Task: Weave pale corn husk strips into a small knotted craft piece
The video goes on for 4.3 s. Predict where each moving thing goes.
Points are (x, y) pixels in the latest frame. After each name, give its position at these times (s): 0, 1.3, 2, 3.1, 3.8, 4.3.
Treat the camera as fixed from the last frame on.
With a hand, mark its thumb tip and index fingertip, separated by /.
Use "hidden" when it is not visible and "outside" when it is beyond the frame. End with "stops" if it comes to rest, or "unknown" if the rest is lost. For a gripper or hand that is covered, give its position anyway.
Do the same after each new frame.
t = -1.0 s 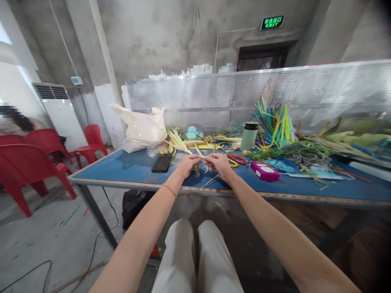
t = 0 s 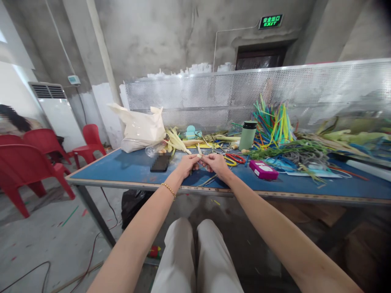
left hand: (204, 157)/(204, 160) (199, 154)/(197, 154) (201, 156)/(199, 156) (208, 159)/(204, 161) (211, 159)/(205, 162) (207, 161)/(202, 163)
right hand: (199, 156)/(204, 163) (204, 156)/(205, 159) (204, 163)/(199, 161) (206, 156)/(207, 158) stops

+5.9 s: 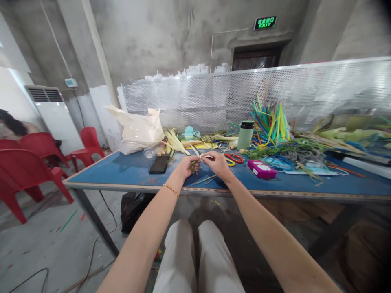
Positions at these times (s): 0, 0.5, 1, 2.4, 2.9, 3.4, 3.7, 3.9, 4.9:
left hand: (201, 158)/(198, 160) (201, 160)/(199, 159) (201, 160)/(199, 160) (200, 160)/(199, 160) (200, 159)/(198, 159) (203, 161)/(200, 162) (207, 162)/(202, 165) stops
right hand: (203, 158)/(201, 158) (205, 157)/(204, 161) (207, 157)/(205, 162) (202, 158)/(202, 162) (202, 159)/(201, 159) (203, 157)/(200, 158) (204, 157)/(201, 157) (205, 157)/(202, 157) (207, 155)/(206, 151)

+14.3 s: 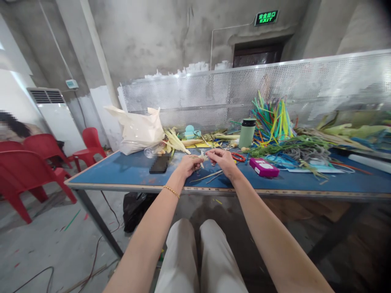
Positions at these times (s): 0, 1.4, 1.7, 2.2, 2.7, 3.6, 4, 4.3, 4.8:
pale corn husk knotted piece: (202, 158) (203, 160) (203, 161) (204, 159) (192, 150) (189, 147) stops
green woven leaf piece: hidden (351, 104) (351, 104) (254, 137) (207, 154) (200, 153) (200, 153) (200, 153) (201, 156)
left hand: (206, 161)/(200, 160) (209, 162)/(203, 162) (210, 162)/(203, 163) (209, 163)/(203, 162) (196, 151)/(190, 153) (192, 148)/(189, 149) stops

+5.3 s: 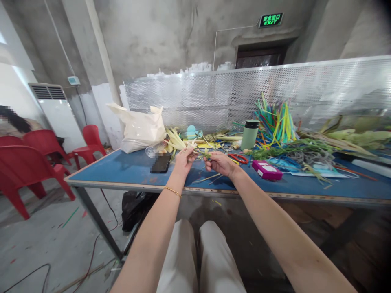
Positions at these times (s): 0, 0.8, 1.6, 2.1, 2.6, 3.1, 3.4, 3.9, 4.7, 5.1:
pale corn husk knotted piece: (192, 147) (191, 147) (190, 148) (190, 148) (191, 148) (196, 151) (198, 152) (198, 152) (192, 150) (194, 150)
green woven leaf piece: (206, 156) (204, 153) (207, 152) (208, 152) (217, 152) (207, 151) (210, 150) (207, 151) (207, 151) (210, 153)
left hand: (195, 147)/(192, 149) (195, 146)/(192, 148) (193, 147)/(192, 147) (193, 147)/(192, 147) (193, 147)/(190, 148) (201, 150)/(196, 150) (202, 152)/(198, 152) (202, 152)/(198, 152) (196, 149)/(192, 150) (197, 149)/(194, 150)
right hand: (205, 158)/(207, 160) (204, 154)/(207, 157) (204, 157)/(205, 153) (205, 154)/(206, 152) (212, 151)/(214, 150) (207, 153)/(209, 153) (207, 152)/(209, 152) (206, 153)/(207, 152) (205, 155)/(206, 153) (208, 151)/(210, 147)

